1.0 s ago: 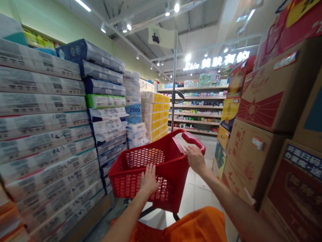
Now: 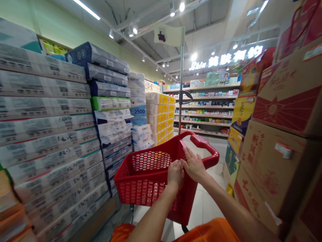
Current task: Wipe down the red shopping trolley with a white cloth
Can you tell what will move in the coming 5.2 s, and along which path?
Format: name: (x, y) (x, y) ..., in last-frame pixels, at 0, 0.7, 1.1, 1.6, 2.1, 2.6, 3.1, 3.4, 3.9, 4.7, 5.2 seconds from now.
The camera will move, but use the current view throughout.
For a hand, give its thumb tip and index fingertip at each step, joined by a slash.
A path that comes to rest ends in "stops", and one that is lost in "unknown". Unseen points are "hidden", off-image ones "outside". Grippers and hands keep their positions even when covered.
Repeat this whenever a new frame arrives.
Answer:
white cloth: (181, 163) (144, 173) (129, 175) (120, 174) (127, 178) (127, 179) (136, 176) (137, 175) (148, 174) (128, 175) (135, 174)
right hand: (182, 158)/(182, 150) (183, 165)/(184, 168) (184, 166)/(185, 169) stops

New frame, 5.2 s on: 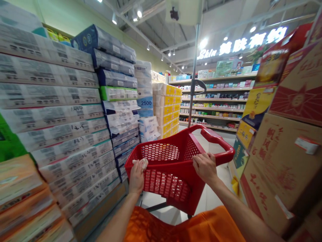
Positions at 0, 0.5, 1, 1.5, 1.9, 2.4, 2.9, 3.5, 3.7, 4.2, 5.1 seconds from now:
red shopping trolley: (171, 165) (171, 165) (169, 166) (170, 165) (171, 157) (175, 161) (176, 161) (180, 158) (181, 156) (184, 158) (180, 157)
white cloth: (143, 163) (151, 163) (180, 159) (205, 150) (212, 143) (206, 145) (190, 153) (179, 163) (178, 175) (195, 174) (172, 169)
left hand: (142, 170)/(144, 160) (149, 169)/(151, 160) (160, 177)/(158, 163) (164, 175)/(162, 162) (167, 176)/(164, 162) (164, 178)/(163, 163) (159, 182)/(157, 166) (163, 179)/(164, 174) (169, 180)/(169, 173) (168, 185)/(173, 170) (160, 178)/(163, 165)
right hand: (195, 158)/(193, 161) (194, 158)/(191, 158) (178, 166)/(174, 161) (198, 154)/(195, 152) (208, 145)/(206, 146) (203, 147)/(200, 147) (191, 154)/(188, 152) (181, 163)/(177, 164) (180, 176)/(175, 176) (193, 175)/(192, 171) (174, 176)/(173, 168)

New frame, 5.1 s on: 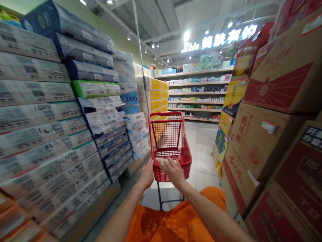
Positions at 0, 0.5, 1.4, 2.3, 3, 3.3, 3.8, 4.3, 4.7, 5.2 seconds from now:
white cloth: (162, 163) (164, 163) (150, 175) (170, 183) (169, 183) (159, 177) (161, 185) (175, 187) (180, 185) (166, 180)
left hand: (151, 173)/(154, 161) (150, 175)/(154, 161) (149, 177)/(152, 179) (157, 191)/(160, 175) (170, 197)/(170, 193) (161, 184)/(161, 178) (143, 199)/(146, 193) (159, 198)/(165, 191) (162, 197)/(166, 189) (150, 196)/(154, 186)
right hand: (165, 168)/(163, 162) (167, 168)/(165, 163) (153, 180)/(147, 175) (169, 193)/(163, 191) (172, 195)/(164, 185) (164, 180)/(156, 178) (157, 193)/(153, 192) (175, 192)/(170, 189) (179, 193)/(174, 190) (168, 190)/(162, 188)

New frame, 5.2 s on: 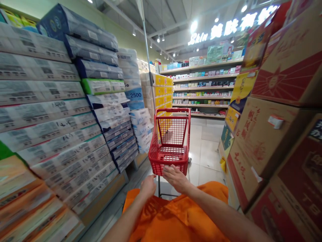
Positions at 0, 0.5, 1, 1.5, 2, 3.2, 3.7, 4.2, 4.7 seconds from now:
white cloth: (167, 171) (149, 164) (167, 168) (176, 173) (171, 175) (167, 177) (170, 171) (169, 168) (175, 163)
left hand: (151, 184)/(155, 176) (143, 184)/(146, 170) (149, 184)/(152, 169) (159, 184)/(162, 170) (154, 182)/(156, 168) (142, 176)/(148, 162) (151, 176)/(155, 179) (151, 178)/(155, 181) (154, 182)/(158, 173)
right hand: (168, 180)/(163, 177) (152, 176)/(147, 173) (167, 179)/(163, 177) (175, 181)/(171, 179) (170, 180)/(166, 178) (164, 183)/(162, 181) (170, 180)/(165, 178) (172, 181)/(167, 178) (177, 176)/(171, 172)

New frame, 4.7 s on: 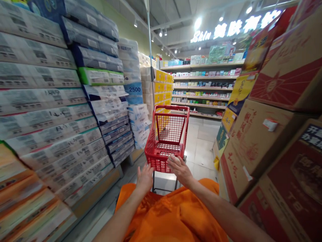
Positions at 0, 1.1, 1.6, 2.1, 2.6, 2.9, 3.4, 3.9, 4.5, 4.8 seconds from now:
white cloth: (172, 161) (145, 159) (153, 166) (151, 163) (161, 167) (169, 157) (176, 166) (171, 151) (173, 154) (181, 151)
left hand: (150, 178)/(154, 170) (136, 182)/(140, 172) (138, 181)/(143, 171) (139, 181)/(144, 170) (145, 181)/(149, 173) (150, 180)/(154, 171) (152, 172)/(157, 162) (152, 166)/(154, 153) (152, 167)/(156, 155) (157, 167)/(161, 155)
right hand: (173, 173)/(167, 170) (147, 172)/(143, 170) (149, 175)/(147, 173) (151, 172)/(150, 170) (160, 174)/(158, 173) (172, 170)/(166, 167) (178, 173)/(172, 170) (168, 151)/(166, 147) (176, 161)/(171, 154) (179, 154)/(177, 148)

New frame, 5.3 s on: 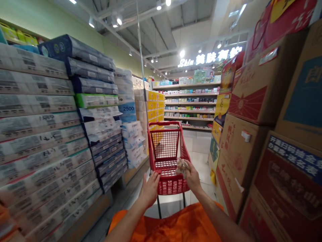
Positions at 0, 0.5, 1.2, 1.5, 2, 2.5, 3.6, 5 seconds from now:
red shopping trolley: (168, 160) (169, 159) (169, 159) (169, 159) (169, 159) (169, 158) (162, 160) (148, 168)
white cloth: (182, 167) (188, 169) (165, 172) (186, 168) (179, 168) (175, 173) (178, 172) (126, 161)
left hand: (154, 189)/(160, 175) (155, 192)/(160, 175) (155, 189)/(160, 175) (156, 190)/(160, 174) (155, 189)/(160, 174) (173, 177)/(174, 174) (177, 171)/(180, 169) (122, 164)/(129, 158)
right hand: (188, 167)/(184, 160) (188, 173)/(183, 168) (169, 177)/(164, 170) (186, 173)/(181, 166) (181, 174)/(176, 166) (184, 183)/(177, 169) (190, 168)/(187, 173) (177, 168)/(177, 170)

